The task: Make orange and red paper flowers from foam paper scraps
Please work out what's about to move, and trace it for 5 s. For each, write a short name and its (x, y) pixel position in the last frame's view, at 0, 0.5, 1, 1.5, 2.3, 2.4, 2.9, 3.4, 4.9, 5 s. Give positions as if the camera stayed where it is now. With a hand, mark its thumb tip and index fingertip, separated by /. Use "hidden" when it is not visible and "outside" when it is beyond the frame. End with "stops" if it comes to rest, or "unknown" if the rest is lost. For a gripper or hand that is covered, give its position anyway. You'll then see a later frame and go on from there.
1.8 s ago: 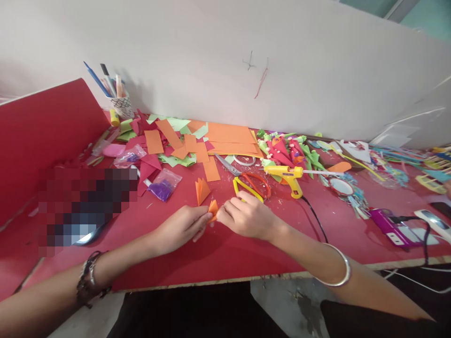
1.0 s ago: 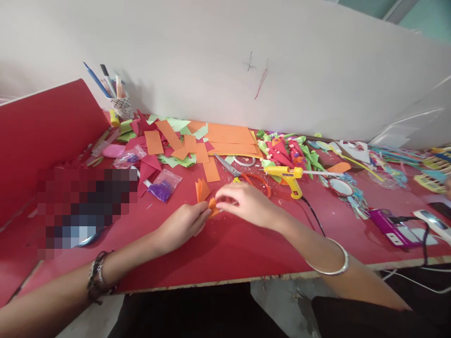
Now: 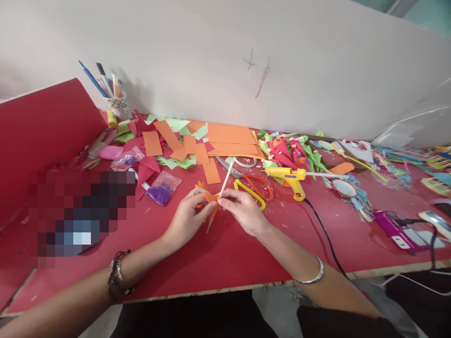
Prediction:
folded orange paper petal: (211, 198) (211, 202) (213, 201) (212, 203) (212, 207) (212, 207) (216, 204) (211, 202) (213, 216) (213, 212)
thin wooden stick: (221, 195) (220, 198) (218, 196) (211, 200) (207, 197) (207, 197) (204, 198) (203, 198) (208, 203) (207, 200)
left hand: (215, 203)/(215, 209) (218, 206)/(214, 208) (217, 205)/(217, 209) (216, 204)/(213, 203) (212, 201)/(211, 203) (211, 201)/(211, 202) (214, 202)/(215, 210) (215, 204)/(214, 211) (214, 211)/(208, 222) (215, 208)/(209, 219)
right hand: (219, 201)/(217, 198) (218, 201)/(218, 202) (220, 201)/(216, 201) (218, 205)/(210, 204) (217, 209)/(211, 208) (219, 209)/(213, 215) (218, 209)/(215, 208) (218, 210)/(219, 213) (213, 222)/(214, 238) (211, 220)/(212, 232)

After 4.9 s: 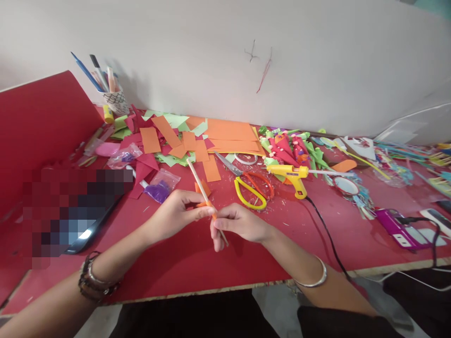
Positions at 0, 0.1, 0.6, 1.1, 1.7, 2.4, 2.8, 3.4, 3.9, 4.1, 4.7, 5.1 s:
folded orange paper petal: (214, 215) (213, 211) (214, 219) (214, 211) (215, 203) (215, 212) (210, 215) (203, 220) (196, 224) (182, 206) (176, 201) (176, 201)
folded orange paper petal: (202, 188) (202, 188) (202, 188) (202, 188) (202, 188) (202, 188) (202, 188) (202, 188) (202, 188) (202, 188) (202, 188) (206, 200)
thin wooden stick: (208, 202) (207, 199) (207, 204) (211, 198) (212, 196) (209, 195) (208, 201) (200, 202) (233, 200) (241, 182) (235, 195) (243, 211)
left hand: (214, 210)/(208, 222) (215, 207)/(209, 218) (217, 215)/(226, 221) (220, 207)/(218, 222) (221, 207)/(230, 210) (218, 206)/(227, 214) (218, 206)/(226, 214) (209, 208)/(202, 228) (208, 226)/(192, 237) (189, 207)/(180, 210) (199, 187)/(198, 178) (206, 191)/(211, 187)
right hand: (213, 222)/(214, 238) (211, 219)/(212, 231) (217, 224)/(206, 242) (211, 221)/(210, 228) (214, 216)/(212, 227) (212, 221)/(210, 231) (216, 213)/(218, 217) (216, 223)/(215, 209) (246, 179)/(241, 193) (276, 160)/(266, 173) (264, 187)/(262, 189) (268, 197)/(261, 186)

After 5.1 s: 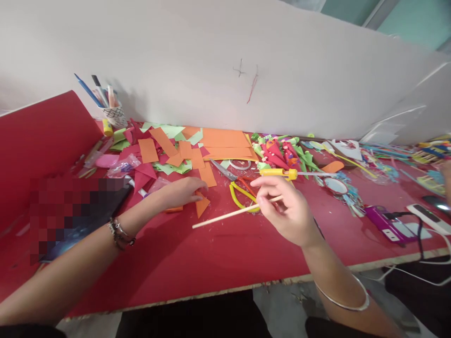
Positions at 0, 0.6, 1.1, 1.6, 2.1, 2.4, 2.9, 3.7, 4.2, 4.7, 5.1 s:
folded orange paper petal: (202, 205) (207, 226) (203, 236) (203, 232) (208, 218) stops
thin wooden stick: (236, 212) (211, 234) (203, 244) (201, 241) (207, 235) (207, 235) hidden hidden hidden hidden hidden
left hand: (203, 197)/(208, 193) (211, 218)/(220, 215) (211, 221)/(213, 224) (207, 228)/(212, 233) (208, 236)/(203, 236) (205, 236)/(200, 237) (202, 237)/(203, 237) (204, 231)/(198, 240) (202, 228)/(204, 232) (197, 232)/(202, 233) (200, 230)/(200, 232)
right hand: (258, 198)/(251, 188) (231, 227)/(227, 230) (211, 241)/(211, 241) (213, 236)/(214, 239) (213, 240)/(214, 238) (213, 236)/(214, 237) (212, 234)/(214, 237) (213, 232)/(216, 238) (210, 230)/(211, 234) (210, 227)/(208, 229) (213, 230)/(212, 233)

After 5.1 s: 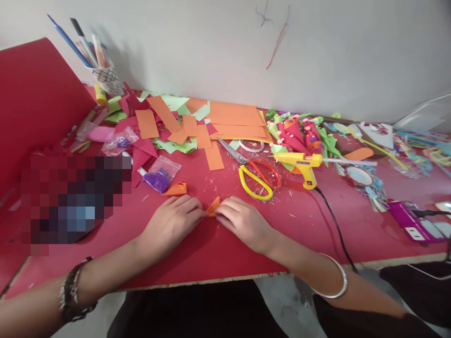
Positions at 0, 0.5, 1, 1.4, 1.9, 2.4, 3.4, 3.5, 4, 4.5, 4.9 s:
folded orange paper petal: (213, 207) (212, 206) (214, 207) (221, 212) (226, 209) (229, 210) (221, 215) (219, 217) (216, 219) (215, 221) (211, 222)
thin wooden stick: hidden hidden (223, 211) hidden hidden hidden hidden hidden hidden (208, 223) hidden
left hand: (203, 216)/(203, 217) (199, 214)/(198, 218) (202, 216)/(199, 223) (212, 221)/(205, 225) (211, 221)/(202, 226) (211, 214)/(200, 219) (206, 214)/(194, 217) (206, 214)/(191, 219) (208, 220)/(195, 227) (212, 219)/(192, 234) (204, 224)/(189, 230)
right hand: (218, 217)/(216, 219) (219, 212)/(218, 216) (217, 215)/(214, 205) (222, 214)/(216, 198) (226, 225)/(228, 215) (221, 223)/(218, 229) (217, 221)/(212, 223) (216, 224)/(209, 219) (219, 223)/(213, 224) (223, 220)/(219, 214) (215, 228)/(221, 227)

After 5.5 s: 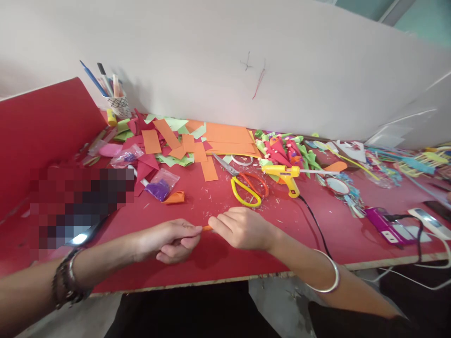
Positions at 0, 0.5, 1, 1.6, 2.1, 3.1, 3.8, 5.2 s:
folded orange paper petal: (207, 228) (208, 226) (207, 215) (216, 195) (239, 170) (210, 203) stops
thin wooden stick: hidden hidden hidden (201, 199) (208, 181) (191, 178) stops
left hand: (203, 227)/(182, 243) (204, 228)/(180, 248) (202, 220)/(187, 238) (191, 200)/(180, 207) (181, 190)/(173, 198) (216, 205)/(215, 200) (213, 205)/(215, 200) (204, 204)/(207, 205)
right hand: (214, 227)/(218, 227) (217, 221)/(217, 215) (216, 210)/(220, 212) (217, 201)/(219, 193) (240, 177)/(237, 172) (214, 215)/(205, 203) (215, 208)/(208, 200) (218, 206)/(217, 196)

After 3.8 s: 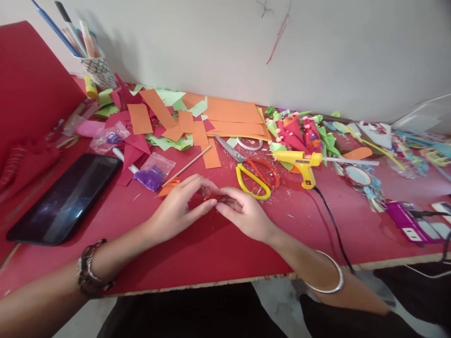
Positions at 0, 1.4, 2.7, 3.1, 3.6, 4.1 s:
left hand: (214, 200)/(217, 193) (204, 198)/(207, 199) (205, 196)/(210, 197) (208, 195)/(210, 196) (206, 198)/(208, 199) (206, 198)/(209, 199)
right hand: (216, 204)/(208, 193) (220, 201)/(219, 188) (222, 200)/(219, 198) (216, 208)/(215, 186) (222, 201)/(218, 185) (222, 200)/(218, 189)

